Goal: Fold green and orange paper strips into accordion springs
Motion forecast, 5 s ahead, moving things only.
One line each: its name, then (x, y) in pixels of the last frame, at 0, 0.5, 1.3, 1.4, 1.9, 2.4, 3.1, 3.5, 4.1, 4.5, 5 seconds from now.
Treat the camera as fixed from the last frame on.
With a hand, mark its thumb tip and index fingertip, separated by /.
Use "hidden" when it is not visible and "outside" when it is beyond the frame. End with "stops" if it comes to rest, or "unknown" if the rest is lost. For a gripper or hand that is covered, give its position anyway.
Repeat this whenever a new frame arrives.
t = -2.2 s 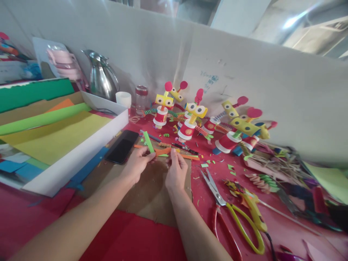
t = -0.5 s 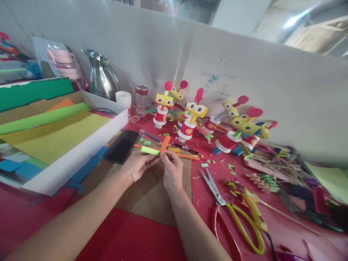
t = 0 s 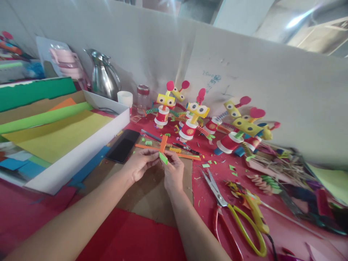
left hand: (160, 154)/(158, 152) (159, 151)/(157, 147) (160, 152)/(159, 150) (160, 152)/(157, 151) (157, 153)/(155, 147) (161, 153)/(160, 147) (165, 155)/(164, 148) (163, 153)/(164, 150) (159, 149)/(158, 151) stops

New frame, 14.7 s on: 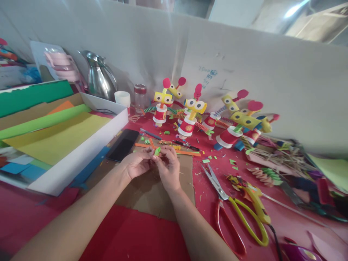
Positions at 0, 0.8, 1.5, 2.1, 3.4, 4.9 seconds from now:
green and orange interfolded paper strips: (156, 151) (156, 151) (157, 150) (160, 148) stops
left hand: (157, 153)/(153, 150) (158, 156)/(152, 153) (159, 152)/(153, 152) (161, 150)/(157, 149) (160, 152)/(158, 148) (162, 149)/(161, 145)
right hand: (155, 156)/(155, 152) (156, 156)/(158, 155) (158, 154)/(158, 153) (164, 150)/(161, 150) stops

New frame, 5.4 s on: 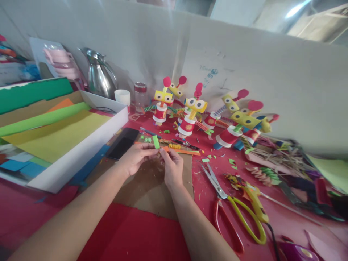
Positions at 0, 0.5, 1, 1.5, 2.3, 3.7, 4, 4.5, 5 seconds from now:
left hand: (160, 151)/(160, 148) (155, 150)/(153, 144) (158, 148)/(157, 143) (159, 149)/(156, 144) (160, 149)/(157, 150) (156, 149)/(154, 145) (156, 152)/(155, 146) (157, 149)/(155, 142) (162, 150)/(157, 148)
right hand: (163, 149)/(161, 154) (157, 151)/(158, 146) (160, 150)/(156, 146) (160, 149)/(155, 152) (162, 149)/(160, 151) (158, 152)/(157, 147) (156, 156)/(156, 150) (157, 153)/(160, 143) (163, 149)/(161, 150)

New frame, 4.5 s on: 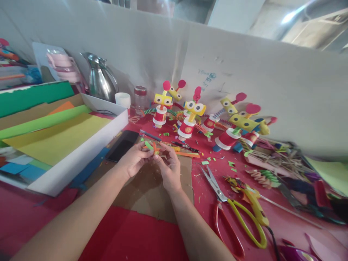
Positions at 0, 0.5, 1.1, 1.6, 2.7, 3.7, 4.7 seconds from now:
left hand: (156, 151)/(154, 145) (161, 152)/(157, 150) (161, 152)/(159, 150) (161, 153)/(159, 151) (159, 149)/(155, 148) (157, 148)/(156, 147) (156, 151)/(152, 145)
right hand: (157, 155)/(159, 145) (163, 152)/(161, 152) (163, 151)/(162, 151) (163, 152)/(164, 152) (159, 154)/(159, 151) (161, 152)/(160, 155) (157, 153)/(161, 147)

